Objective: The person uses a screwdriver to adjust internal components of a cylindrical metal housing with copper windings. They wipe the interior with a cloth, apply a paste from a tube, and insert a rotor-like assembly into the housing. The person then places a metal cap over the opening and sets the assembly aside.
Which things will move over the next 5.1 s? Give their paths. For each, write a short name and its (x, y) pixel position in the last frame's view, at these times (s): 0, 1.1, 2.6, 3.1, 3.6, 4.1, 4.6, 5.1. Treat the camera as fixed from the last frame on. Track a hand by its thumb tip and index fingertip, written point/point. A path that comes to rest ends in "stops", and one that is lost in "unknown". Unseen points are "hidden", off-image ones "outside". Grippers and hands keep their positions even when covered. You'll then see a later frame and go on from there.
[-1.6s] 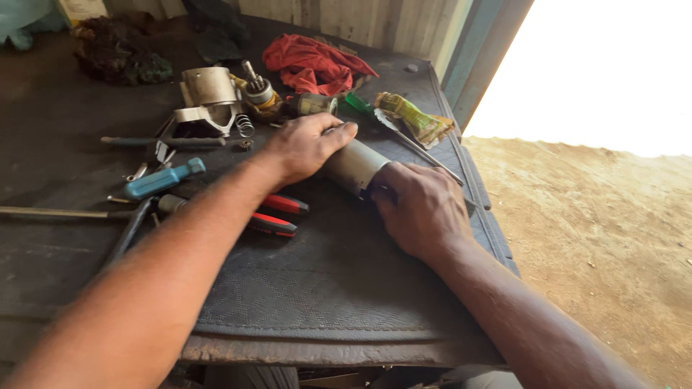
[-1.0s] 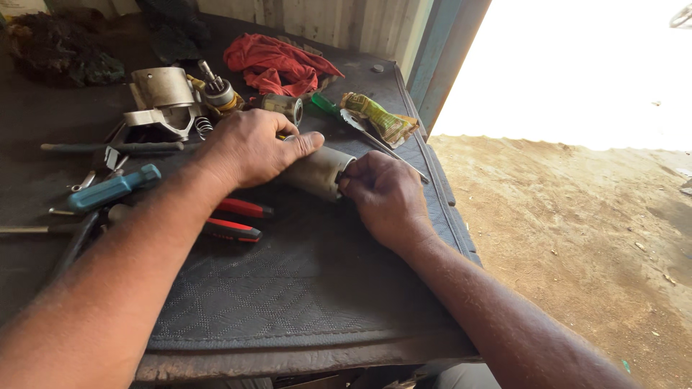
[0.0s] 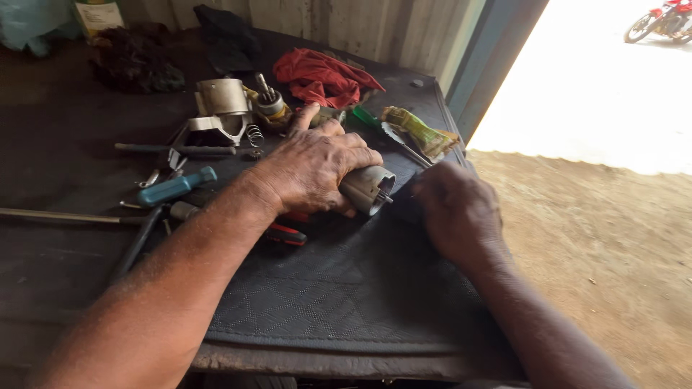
cylindrical metal motor housing with copper windings: (365, 188) (361, 187) (369, 178) (375, 185) (355, 199) (346, 198) (349, 203) (350, 208)
small dark wiping cloth: (407, 201) (397, 224) (408, 179) (404, 172) (379, 181) (381, 189) stops
left hand: (353, 222)/(387, 162) (343, 219)/(377, 162) (353, 195)/(376, 146) (382, 224)/(379, 156) (365, 238)/(361, 170) (352, 248)/(352, 171) (351, 254)/(359, 173) (356, 247)/(359, 172)
right hand: (418, 187)/(423, 184) (410, 197)/(405, 198) (419, 185)/(415, 182) (405, 186)/(409, 159) (377, 196)/(377, 185) (373, 204)/(379, 191) (376, 203)/(380, 194) (382, 201)/(384, 190)

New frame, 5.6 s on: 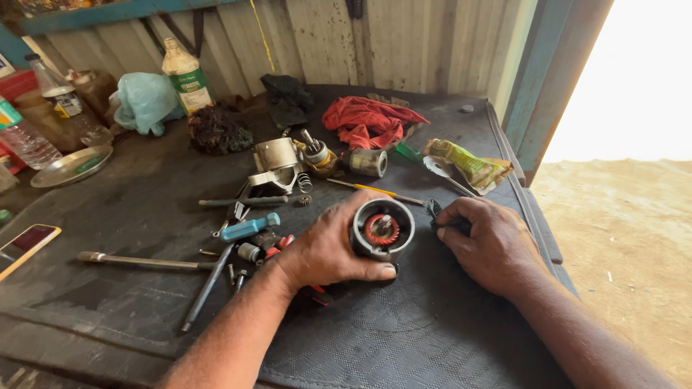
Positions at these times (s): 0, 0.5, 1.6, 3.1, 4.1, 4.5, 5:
cylindrical metal motor housing with copper windings: (381, 231) (380, 226) (413, 226) (403, 234) (433, 232) (410, 233) (402, 224)
small dark wiping cloth: (447, 219) (448, 220) (465, 216) (402, 183) (414, 169) (409, 174) (406, 165)
left hand: (398, 276)/(398, 205) (397, 247)/(392, 203) (428, 271)/(416, 203) (423, 284)/(414, 209) (443, 277)/(431, 201) (424, 278)/(415, 202) (415, 265)/(409, 196)
right hand: (442, 234)/(446, 223) (444, 231)/(448, 217) (457, 228)/(460, 219) (405, 186)/(407, 183) (415, 187)/(415, 177) (395, 187)/(399, 177) (401, 175)/(403, 161)

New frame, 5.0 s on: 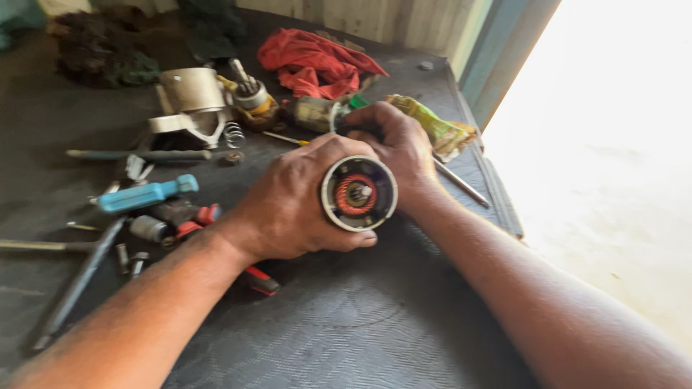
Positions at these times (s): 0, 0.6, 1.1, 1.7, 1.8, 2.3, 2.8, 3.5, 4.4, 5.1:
cylindrical metal motor housing with copper windings: (358, 193) (360, 184) (350, 176) (363, 173) (354, 172) (347, 151) (345, 149) (355, 163) (360, 165) (355, 168)
small dark wiping cloth: (359, 124) (392, 118) (396, 143) (417, 158) (396, 207) (357, 196) (345, 205) (366, 135) (393, 198) (395, 194)
left hand: (369, 240)/(368, 159) (370, 238)/(371, 154) (363, 219)/(360, 143) (372, 220)/(368, 142) (370, 216)/(367, 139) (372, 184)/(366, 132) (359, 175)/(365, 135) (373, 208)/(357, 138) (377, 210)/(366, 137) (375, 209)/(364, 139)
right hand: (352, 135)/(355, 119) (375, 123)/(387, 102) (392, 113)/(412, 108) (421, 113)/(433, 110) (383, 155)/(388, 138) (370, 170)/(368, 150) (365, 163)/(366, 156) (401, 144)/(391, 129) (396, 121)/(401, 128) (374, 171)/(384, 163)

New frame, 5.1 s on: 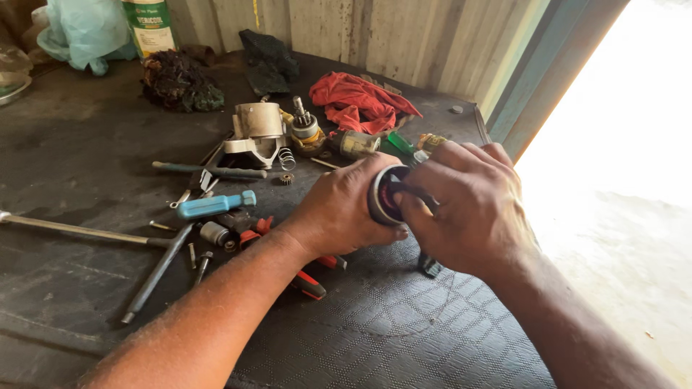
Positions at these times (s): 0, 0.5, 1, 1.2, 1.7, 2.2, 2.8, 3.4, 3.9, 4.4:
cylindrical metal motor housing with copper windings: (387, 196) (392, 190) (385, 201) (392, 218) (364, 185) (361, 183) (382, 190) (388, 200) (385, 196) (380, 194)
small dark wiping cloth: (424, 221) (419, 252) (430, 231) (435, 231) (423, 223) (417, 226) (390, 220) (400, 229) (455, 170) (396, 191)
left hand: (403, 235)/(397, 170) (407, 227)/(396, 165) (379, 242)/(395, 173) (384, 252)/(394, 183) (370, 216)/(373, 154) (370, 219)/(361, 158) (386, 209)/(379, 165) (374, 207)/(382, 171) (384, 214)/(380, 167) (384, 215)/(377, 168)
right hand: (406, 199)/(416, 194) (415, 182)/(436, 199) (424, 183)/(424, 187) (422, 193)/(424, 187) (416, 194)/(421, 179) (421, 213)/(410, 199) (403, 208)/(398, 194) (397, 197)/(414, 200) (455, 160)/(475, 147) (393, 203)/(390, 195)

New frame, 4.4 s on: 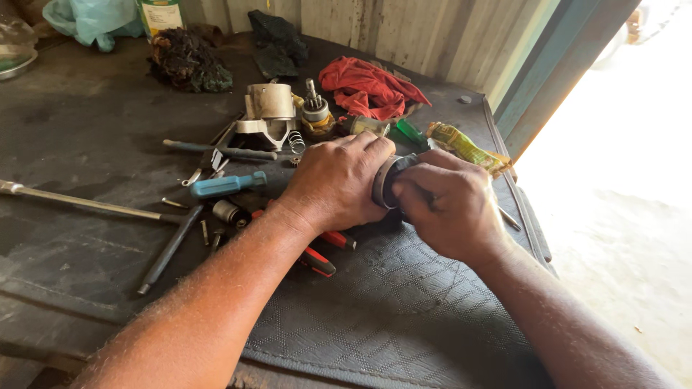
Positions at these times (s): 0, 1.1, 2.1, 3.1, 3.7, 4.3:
cylindrical metal motor housing with copper windings: (386, 182) (381, 182) (379, 186) (383, 180) (382, 191) (378, 167)
small dark wiping cloth: (403, 178) (395, 181) (395, 171) (427, 187) (425, 192) (440, 170)
left hand: (390, 202)/(385, 155) (383, 198)/(383, 155) (386, 196)/(386, 147) (397, 223)/(395, 150) (390, 240)/(398, 163) (391, 202)/(386, 137)
right hand: (400, 189)/(397, 182) (399, 200)/(398, 194) (403, 190)/(408, 183) (433, 178)/(432, 168) (429, 183)/(429, 176) (450, 155)/(456, 142)

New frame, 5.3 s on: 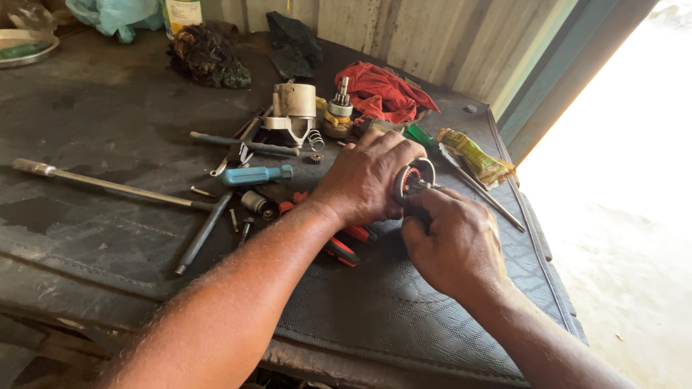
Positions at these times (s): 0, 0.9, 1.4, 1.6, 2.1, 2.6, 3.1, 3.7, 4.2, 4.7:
cylindrical metal motor housing with copper windings: (412, 180) (405, 164) (401, 168) (403, 167) (403, 175) (403, 164) (436, 204) (411, 209) (405, 210) (417, 211)
small dark wiping cloth: (417, 211) (453, 209) (383, 134) (395, 140) (378, 134) (396, 131) (451, 225) (459, 202) stops
left hand: (411, 197)/(419, 154) (408, 195)/(407, 138) (407, 199)/(409, 136) (406, 198)/(406, 139) (412, 194)/(416, 145) (408, 197)/(408, 142) (430, 253)/(448, 188) (378, 185)/(409, 123) (409, 169)/(407, 184) (426, 177)/(422, 194)
right hand: (413, 221)/(411, 206) (491, 195)/(478, 178) (424, 165)/(407, 152) (435, 171)/(416, 154) (422, 162)/(416, 128) (450, 136)/(447, 131) (439, 185)/(444, 170) (475, 165)/(474, 141) (427, 187)/(431, 166) (441, 178)/(434, 157)

